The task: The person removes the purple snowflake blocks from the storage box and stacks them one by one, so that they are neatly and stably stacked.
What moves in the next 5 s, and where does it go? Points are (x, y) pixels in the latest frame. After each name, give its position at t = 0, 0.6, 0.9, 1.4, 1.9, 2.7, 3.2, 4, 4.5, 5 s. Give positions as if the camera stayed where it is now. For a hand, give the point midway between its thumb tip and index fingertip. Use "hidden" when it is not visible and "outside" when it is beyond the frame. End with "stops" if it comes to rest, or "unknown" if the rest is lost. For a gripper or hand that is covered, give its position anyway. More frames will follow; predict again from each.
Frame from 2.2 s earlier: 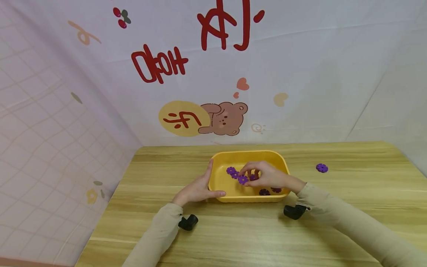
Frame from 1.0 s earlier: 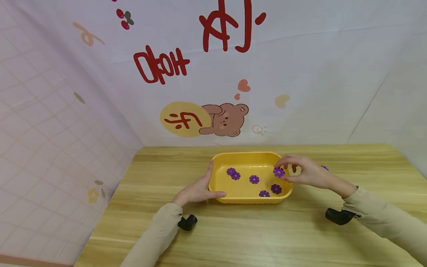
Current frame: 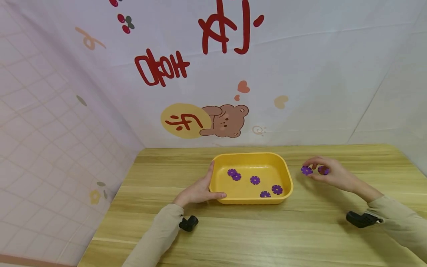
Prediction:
purple snowflake block: (307, 171) (321, 168) stops
right hand: (309, 171) (322, 170) (326, 170) (328, 170) (327, 171) (310, 167) (291, 171) (269, 186) (266, 195) (260, 200)

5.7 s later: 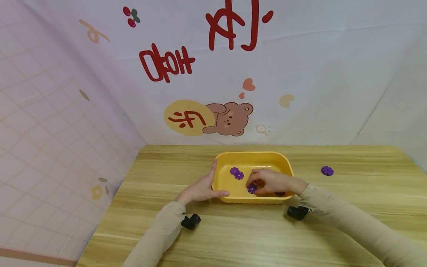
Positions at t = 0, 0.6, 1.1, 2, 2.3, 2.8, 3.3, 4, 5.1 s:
purple snowflake block: (252, 188) (250, 185) (260, 183) (288, 171) (301, 168) (317, 168) (327, 168) stops
right hand: (252, 193) (251, 189) (260, 186) (289, 175) (303, 170) (320, 170) (330, 169) stops

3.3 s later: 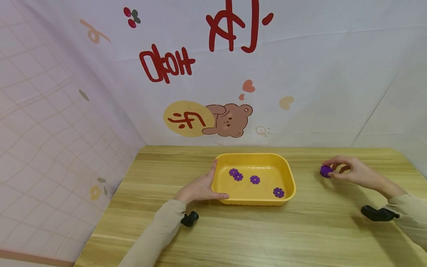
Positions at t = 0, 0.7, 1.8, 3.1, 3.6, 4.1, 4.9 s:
right hand: (329, 171) (331, 173) (329, 171) (289, 164) (276, 175) (269, 188) (259, 185)

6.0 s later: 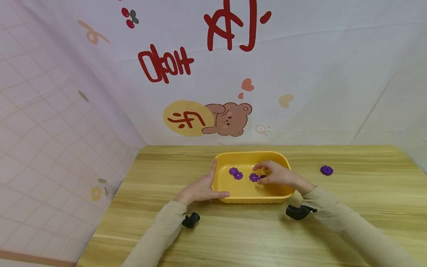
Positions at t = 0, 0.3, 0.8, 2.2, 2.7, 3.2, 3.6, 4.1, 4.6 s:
purple snowflake block: (263, 179) (261, 179) (258, 180) (255, 185) (255, 190) (254, 189) (253, 187) (253, 179) (268, 173)
right hand: (256, 178) (256, 179) (257, 180) (253, 187) (254, 184) (251, 192) (250, 191) (252, 184) (268, 176)

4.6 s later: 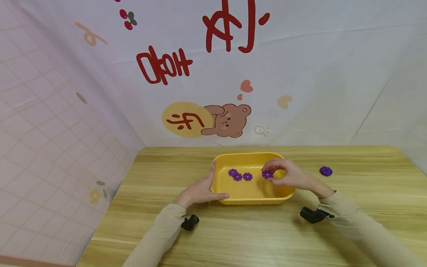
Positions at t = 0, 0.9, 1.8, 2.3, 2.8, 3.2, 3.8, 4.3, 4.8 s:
purple snowflake block: (268, 174) (306, 168) (325, 169) stops
right hand: (267, 177) (309, 170) (328, 170) (330, 170) (330, 170) (328, 168) (312, 159) (290, 153) (264, 157)

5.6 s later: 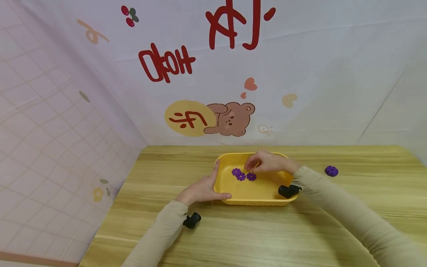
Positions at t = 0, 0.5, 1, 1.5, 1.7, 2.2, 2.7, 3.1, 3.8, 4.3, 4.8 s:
purple snowflake block: (252, 177) (252, 176) (253, 176) (251, 178) (252, 179) (250, 180) (245, 179) (243, 175) (258, 173) (274, 170) (286, 165)
right hand: (249, 171) (251, 174) (254, 175) (253, 179) (253, 181) (251, 182) (246, 181) (244, 177) (259, 176) (275, 172) (287, 167)

